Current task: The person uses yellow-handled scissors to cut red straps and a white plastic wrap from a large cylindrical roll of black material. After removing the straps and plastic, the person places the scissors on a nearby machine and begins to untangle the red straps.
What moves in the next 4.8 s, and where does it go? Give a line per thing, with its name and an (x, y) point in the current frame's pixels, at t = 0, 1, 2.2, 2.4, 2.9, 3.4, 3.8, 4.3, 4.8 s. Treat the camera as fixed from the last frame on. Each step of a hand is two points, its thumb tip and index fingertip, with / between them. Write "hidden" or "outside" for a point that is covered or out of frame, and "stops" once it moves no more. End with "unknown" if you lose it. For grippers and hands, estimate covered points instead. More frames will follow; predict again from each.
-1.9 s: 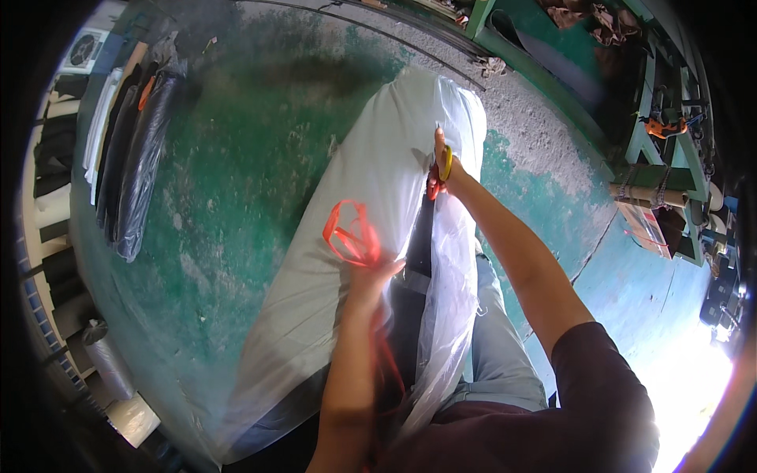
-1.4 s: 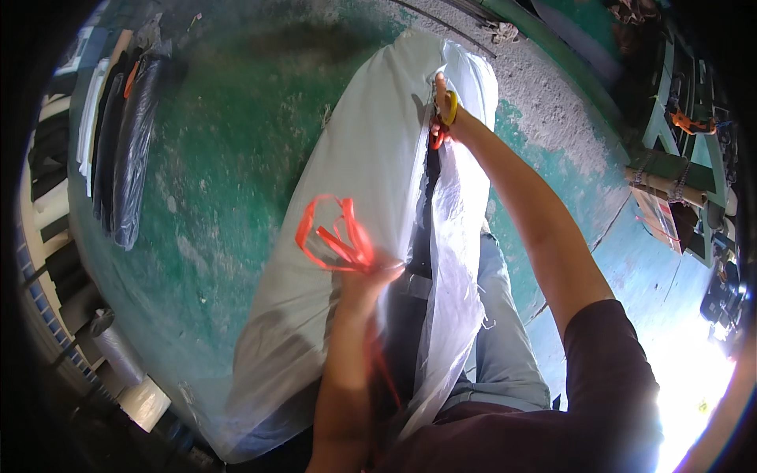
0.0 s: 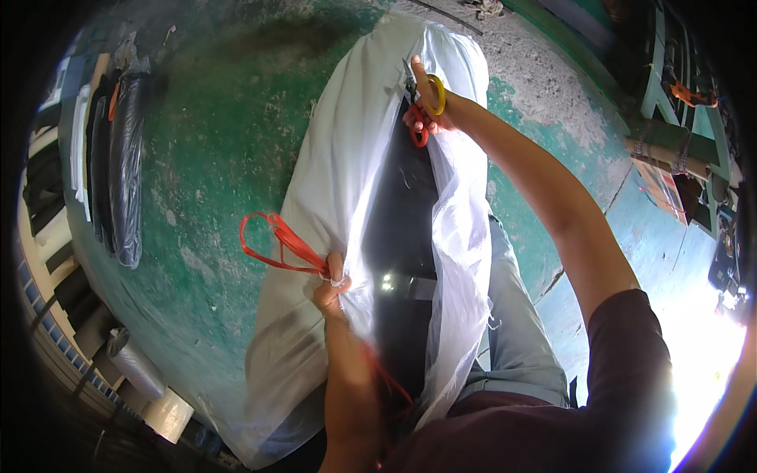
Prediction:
yellow-and-red-handled scissors: (422, 103) (473, 101) (461, 289) (482, 282) (475, 276) (470, 267) (488, 264) (512, 275) (512, 270)
bunch of red plastic straps: (313, 263) (234, 212) (333, 359) (324, 356) (397, 360) (379, 341) (391, 345) (401, 327) (407, 329)
white plastic wrap: (349, 189) (461, 245) (454, 341) (476, 289) (508, 282) (494, 302) (499, 311) (526, 323) (526, 323)
left hand: (336, 281)/(329, 280) (258, 207)/(257, 203) (390, 337)/(392, 322) (374, 320)/(369, 311) (463, 360)/(465, 354) (433, 284)/(427, 275) (445, 298)/(442, 293) (422, 277)/(412, 266) (428, 278)/(423, 266)
right hand: (418, 59)/(407, 111) (464, 68)/(461, 105) (459, 273)/(450, 300) (474, 268)/(471, 292) (466, 275)/(481, 275) (467, 264)/(480, 260) (481, 271)/(491, 267) (497, 283)/(509, 287) (495, 276)/(507, 283)

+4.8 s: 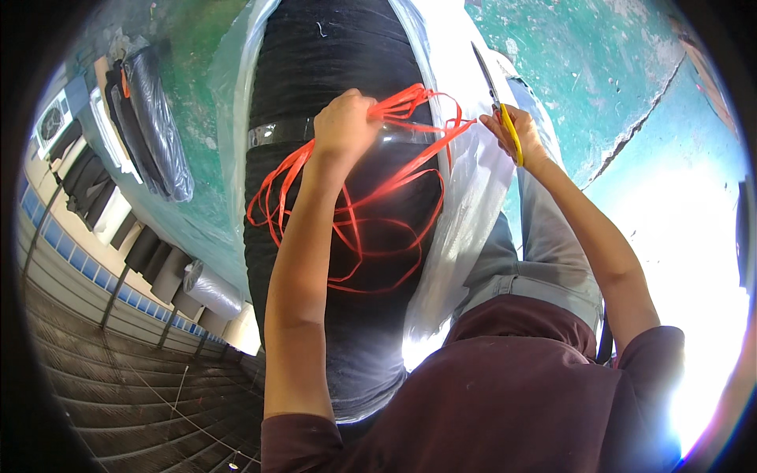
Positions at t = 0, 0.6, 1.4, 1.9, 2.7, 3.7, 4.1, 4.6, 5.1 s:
yellow-and-red-handled scissors: (502, 112) (524, 109) (533, 111) (532, 105) (525, 109) (414, 84) (410, 84) (400, 94) (392, 98)
bunch of red plastic straps: (361, 177) (362, 179) (370, 186) (365, 176) (395, 170) (368, 175) (367, 173) (373, 178) (345, 194)
left hand: (379, 119)/(372, 107) (378, 121)/(373, 113) (378, 131)/(380, 133) (396, 125)/(392, 121) (410, 117)/(409, 113) (408, 123)/(407, 125) (411, 120)/(409, 120) (420, 140)/(418, 138) (392, 145)/(387, 142)
right hand: (479, 119)/(498, 129) (501, 114)/(518, 123) (512, 116)/(524, 124) (516, 112)/(526, 117) (509, 115)/(521, 121) (416, 100)/(421, 97) (415, 104)/(416, 104) (411, 103)/(417, 97) (392, 119)/(408, 97)

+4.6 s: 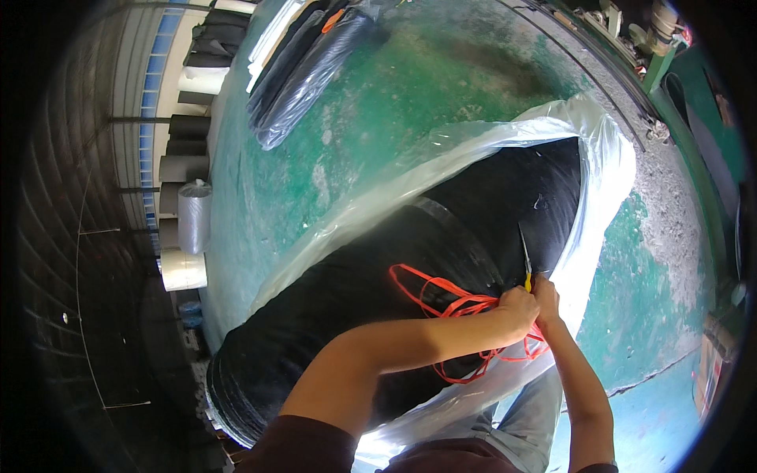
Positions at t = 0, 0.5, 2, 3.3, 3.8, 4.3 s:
yellow-and-red-handled scissors: (528, 274) (523, 273) (519, 341) (496, 351) (510, 338) (547, 365)
bunch of red plastic straps: (471, 310) (456, 306) (473, 324) (462, 324) (465, 319) (442, 259)
clear packing tape strip: (461, 234) (461, 234) (484, 294) (487, 289) (485, 280) (444, 214)
left hand: (522, 314)/(519, 311) (508, 304)/(505, 299) (478, 301)/(492, 300) (492, 284)/(493, 287) (491, 281)/(495, 279) (411, 184)/(431, 183)
right hand: (528, 286)/(533, 284) (513, 286)/(530, 280) (515, 341)/(503, 358) (496, 347)/(482, 369) (507, 337)/(495, 360) (543, 362)/(538, 380)

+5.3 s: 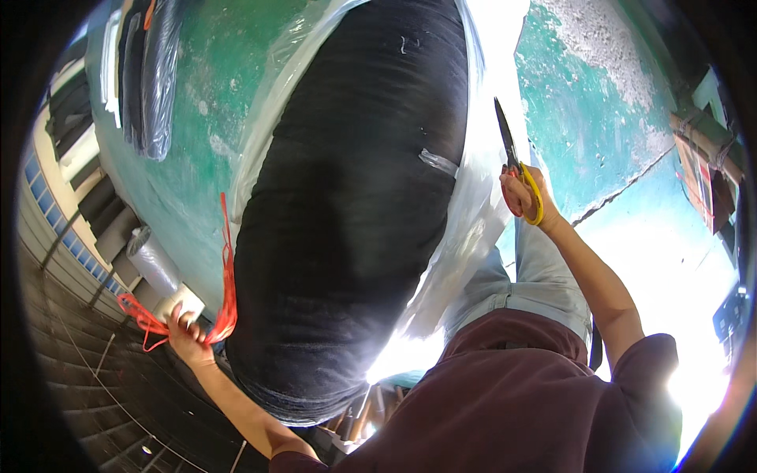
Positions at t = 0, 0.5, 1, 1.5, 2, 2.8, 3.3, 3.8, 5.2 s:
yellow-and-red-handled scissors: (517, 171) (578, 170) (577, 235) (601, 220) (629, 202) (649, 304) (686, 294) (702, 308) hidden
bunch of red plastic straps: (213, 331) (359, 222) (387, 209) (440, 236) (477, 289) (623, 281) (654, 267) (708, 294) (738, 250)
white plastic wrap: (479, 189) (479, 189) (499, 169) (469, 105) (530, 26) stops
left hand: (169, 314)/(178, 304) (433, 159)/(415, 157) (472, 180)/(466, 180) (433, 259)/(432, 256) (480, 313)/(475, 309) (617, 294)/(610, 290) (650, 288)/(640, 287) (693, 324)/(692, 297) unknown
right hand: (503, 177)/(513, 191) (566, 173)/(568, 189) (566, 236)/(565, 255) (590, 224)/(596, 229) (617, 201)/(619, 215) (640, 303)/(632, 310) (679, 296)/(673, 302) (704, 301)/(694, 306) (707, 306)/(704, 302)

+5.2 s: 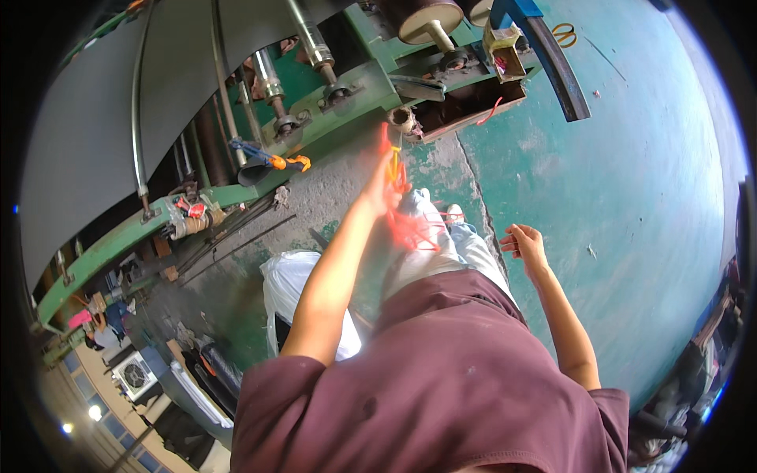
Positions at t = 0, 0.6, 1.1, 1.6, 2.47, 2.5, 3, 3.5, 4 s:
yellow-and-red-handled scissors: (395, 163) (388, 121) stops
bunch of red plastic straps: (405, 219) (412, 172) (444, 141) (499, 110) (503, 222) (508, 221) (519, 213) (554, 226) (574, 246)
left hand: (387, 149)/(401, 171) (385, 124)/(405, 147) (437, 92)/(466, 105) (469, 43)/(511, 52) (615, 121)/(617, 136) (598, 106)/(601, 123) (562, 128)/(571, 162) (572, 175)/(569, 195) (536, 216)/(532, 206)
right hand: (512, 226)/(506, 232) (457, 216)/(454, 221) (489, 198)/(484, 200) (533, 248)/(521, 248) (567, 250)/(566, 236) (567, 253)/(568, 239) (565, 292)/(569, 280) (580, 375)/(582, 370) (582, 312)/(581, 307)

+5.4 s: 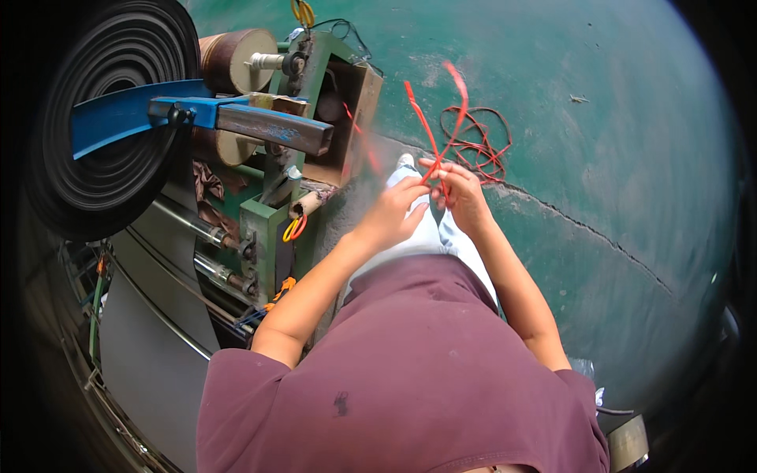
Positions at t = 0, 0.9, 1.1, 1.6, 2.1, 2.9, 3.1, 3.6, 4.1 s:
bunch of red plastic straps: (455, 160) (508, 182) (510, 184) (476, 187) (464, 186) (491, 191) (499, 192) (498, 186) (492, 211)
left hand: (424, 204)/(430, 193) (499, 187)/(500, 145) (517, 177)/(523, 168) (451, 85)/(483, 84) (462, 106)/(482, 105) (505, 170)/(503, 192) (501, 186)/(497, 206) (498, 182)/(498, 197) (490, 193)/(489, 208)
right hand: (444, 173)/(434, 169) (520, 192)/(504, 187) (520, 203)/(504, 203) (487, 197)/(477, 204) (471, 189)/(453, 189) (511, 174)/(490, 155) (524, 172)/(496, 159) (509, 177)/(487, 167) (526, 199)/(497, 189)

